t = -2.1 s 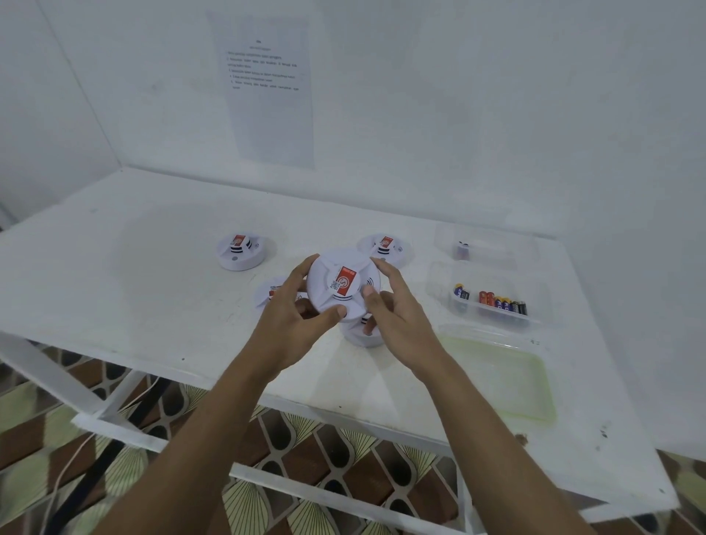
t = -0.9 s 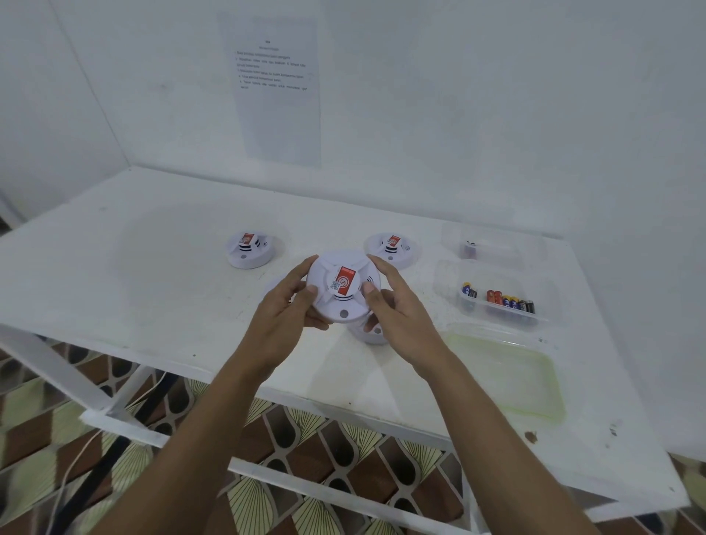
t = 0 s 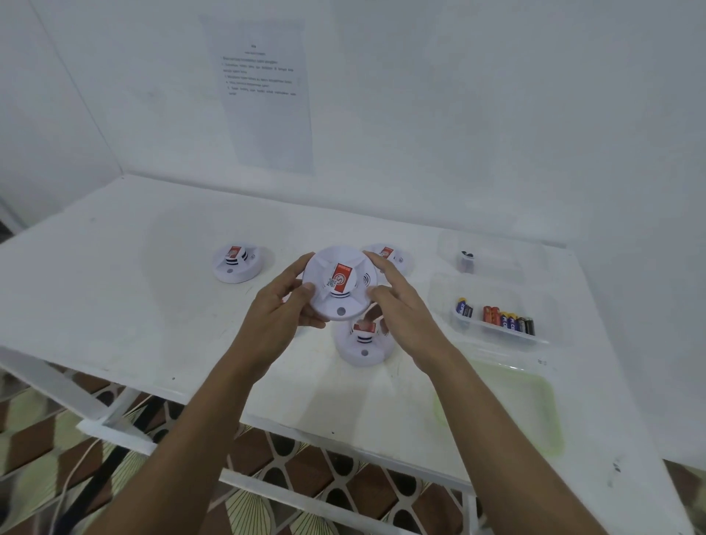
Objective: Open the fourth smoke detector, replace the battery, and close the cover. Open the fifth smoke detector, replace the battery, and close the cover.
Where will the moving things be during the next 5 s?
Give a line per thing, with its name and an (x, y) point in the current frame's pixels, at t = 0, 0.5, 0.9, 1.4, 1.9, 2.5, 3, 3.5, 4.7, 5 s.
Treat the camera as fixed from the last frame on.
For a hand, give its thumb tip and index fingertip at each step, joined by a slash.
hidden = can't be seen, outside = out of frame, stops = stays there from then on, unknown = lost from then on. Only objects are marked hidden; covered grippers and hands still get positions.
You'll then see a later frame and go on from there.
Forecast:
white round smoke detector: (340, 282) (347, 265) (341, 268) (327, 265) (317, 253) (306, 242) (312, 252) stops
white round smoke detector: (236, 261) (236, 261) (236, 261) (236, 261) (236, 261) (236, 261) (236, 261) hidden (235, 261) (267, 247)
left hand: (308, 284)/(316, 258) (318, 263)/(327, 238) (313, 268)/(317, 244) (298, 262)/(298, 246) (290, 247)/(294, 233) (286, 230)/(285, 223) (294, 242)/(288, 255) (253, 237)/(260, 225) (198, 280)/(197, 271) (217, 264)/(214, 247)
right hand: (372, 288)/(358, 253) (375, 268)/(366, 239) (369, 271)/(360, 242) (355, 272)/(346, 240) (341, 263)/(340, 230) (328, 247)/(332, 228) (327, 255)/(331, 256) (302, 240)/(310, 221) (225, 282)/(249, 241) (244, 268)/(284, 217)

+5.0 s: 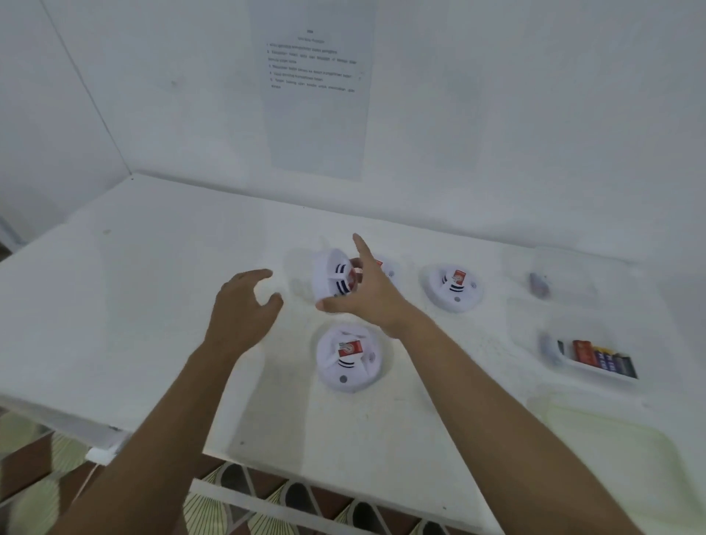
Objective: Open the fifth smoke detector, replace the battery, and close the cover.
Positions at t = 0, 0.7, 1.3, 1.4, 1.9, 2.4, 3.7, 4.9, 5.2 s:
white round smoke detector: (338, 277) (519, 362) (565, 394) (569, 400) (555, 412) (542, 415) (525, 408) (498, 405) (512, 395)
white plastic cover plate: hidden (514, 357) (555, 388) (559, 394) (544, 405) (532, 407) (428, 427) (417, 439) (417, 439)
red AA battery: hidden hidden hidden hidden hidden hidden (553, 414) (492, 433) (503, 417)
red AA battery: hidden hidden hidden hidden hidden hidden (536, 409) (491, 420) (503, 404)
left hand: (278, 297)/(270, 275) (484, 361)/(489, 361) (572, 425)/(550, 355) (575, 441)/(555, 361) (556, 453)/(536, 384) (551, 459)/(527, 386) (434, 468)/(422, 408) (509, 365)/(493, 344) (497, 354)/(488, 332)
right hand: (317, 305)/(351, 239) (515, 411)/(529, 332) (564, 447)/(548, 352) (571, 453)/(550, 356) (556, 466)/(533, 371) (542, 468)/(523, 375) (528, 465)/(519, 372) (522, 401)/(500, 379) (530, 393)/(518, 375)

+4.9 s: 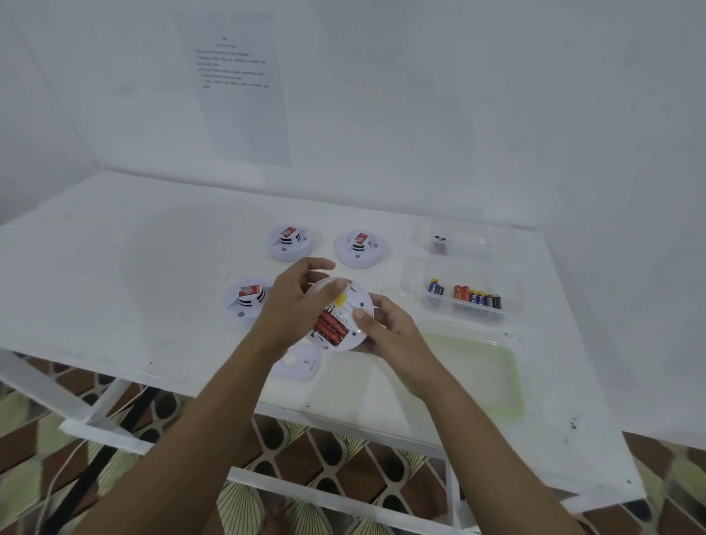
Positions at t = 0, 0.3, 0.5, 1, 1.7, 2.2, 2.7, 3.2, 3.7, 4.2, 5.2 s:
white round smoke detector: (340, 314) (351, 307) (363, 304) (385, 306) (413, 315) (465, 295) (518, 271) (512, 257) (501, 252) (500, 263) (510, 261)
red AA battery: (327, 332) (335, 320) (344, 313) (365, 313) (392, 324) (426, 282) (448, 292) (454, 301) stops
red AA battery: (332, 325) (342, 313) (352, 309) (374, 310) (402, 324) (444, 293) (498, 267) (492, 258) (483, 256) (481, 266) (451, 297)
left hand: (341, 278)/(334, 265) (334, 271)/(333, 258) (332, 294)/(329, 276) (358, 305)/(366, 290) (402, 306)/(397, 301) (430, 272)/(427, 267) (466, 276)/(458, 272) (490, 256)/(503, 244) (482, 264)/(487, 262) (486, 278)/(489, 259) (468, 245)/(459, 253)
right hand: (356, 309)/(351, 300) (363, 303)/(360, 293) (376, 306)/(378, 296) (396, 300)/(398, 282) (426, 293)/(418, 283) (490, 275)/(483, 267) (545, 254)/(540, 249) (536, 238)/(530, 235) (522, 232)/(515, 229) (521, 243)/(515, 242) (535, 245)/(530, 242)

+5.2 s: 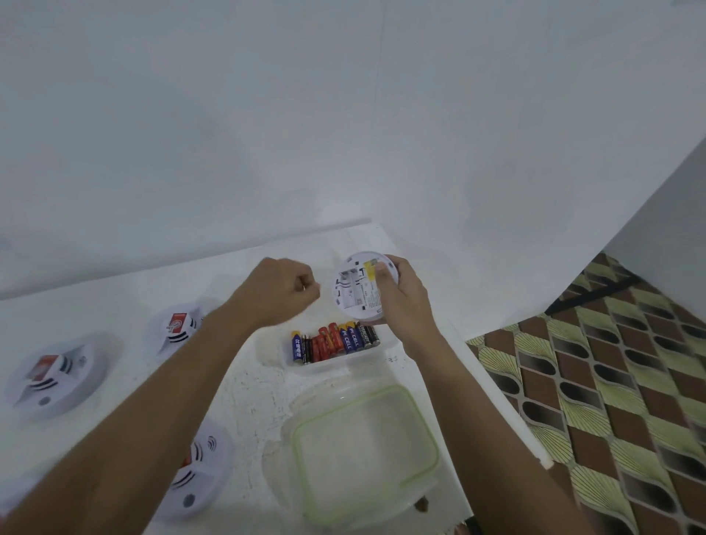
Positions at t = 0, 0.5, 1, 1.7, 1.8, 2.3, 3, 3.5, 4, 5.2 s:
white round smoke detector: (365, 286) (363, 276) (365, 273) (380, 280) (380, 280) (387, 278) (382, 279) (372, 281) (372, 276) (372, 282)
dark blue AA battery: hidden hidden hidden (360, 268) (365, 271) (376, 279) (372, 278) (363, 282) stops
dark blue AA battery: (280, 277) (280, 277) (280, 277) (280, 277) (280, 277) (280, 277) hidden hidden (291, 249) (353, 280)
left hand: (315, 283)/(309, 293) (306, 274)/(291, 262) (304, 265)/(311, 267) (352, 268)/(372, 259) (359, 264)/(363, 245) (369, 271)/(373, 259) (324, 251)/(326, 247) (277, 265)/(269, 254) (292, 254)/(295, 247) (349, 294)/(361, 278)
right hand: (382, 262)/(376, 257) (381, 254)/(375, 249) (383, 253)/(378, 246) (397, 261)/(397, 254) (397, 263)/(396, 255) (408, 258)/(402, 252) (406, 258)/(400, 254) (396, 261)/(389, 256) stops

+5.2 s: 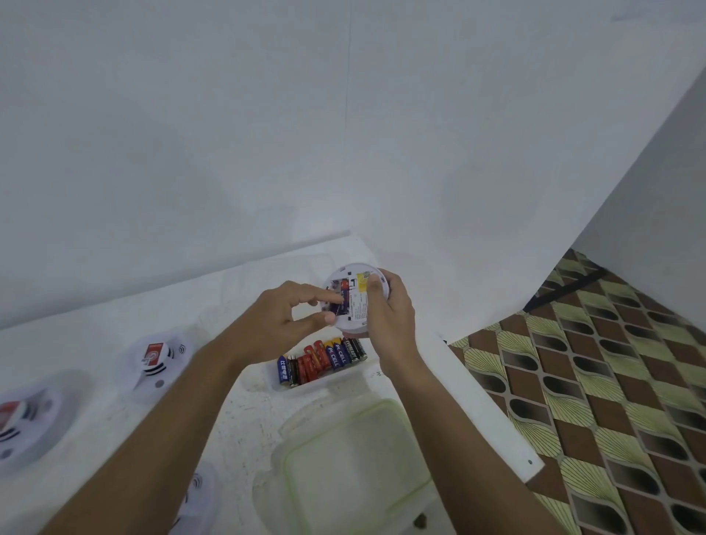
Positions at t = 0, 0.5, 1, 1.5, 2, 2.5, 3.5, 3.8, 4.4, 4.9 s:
white round smoke detector: (355, 298) (359, 310) (321, 377) (229, 508) outside outside outside outside outside outside
dark blue AA battery: (345, 297) (346, 311) (303, 376) (208, 513) outside hidden hidden hidden hidden hidden
dark blue AA battery: (336, 298) (336, 314) (291, 381) (190, 508) outside hidden hidden hidden hidden hidden
left hand: (333, 313)/(344, 295) (341, 320)/(340, 301) (286, 386)/(299, 363) outside outside outside outside outside outside outside
right hand: (376, 273)/(369, 269) (380, 285)/(369, 279) (310, 441)/(329, 339) outside/(244, 455) outside/(170, 515) outside outside outside outside outside

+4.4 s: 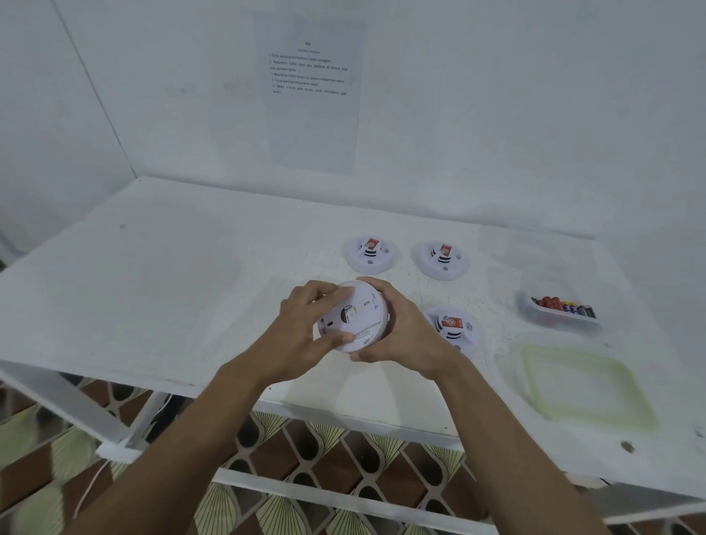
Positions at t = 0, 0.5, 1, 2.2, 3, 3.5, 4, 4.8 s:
white round smoke detector: (354, 315) (359, 310) (326, 289) (304, 292) (301, 289) (308, 262) (319, 246) (322, 241)
white plastic cover plate: (350, 314) (359, 297) hidden hidden hidden hidden hidden hidden
left hand: (348, 332)/(350, 286) (331, 327)/(338, 296) (298, 285)/(301, 258) (311, 315)/(287, 263) (282, 289)/(279, 258) (286, 266)/(284, 233) (301, 254)/(297, 219) (302, 243)/(298, 218)
right hand: (352, 358)/(353, 287) (356, 315)/(355, 297) (350, 299)/(351, 268) (330, 301)/(334, 268) (330, 293)/(331, 264) (334, 266)/(333, 239) (344, 250)/(343, 224) (347, 248)/(349, 231)

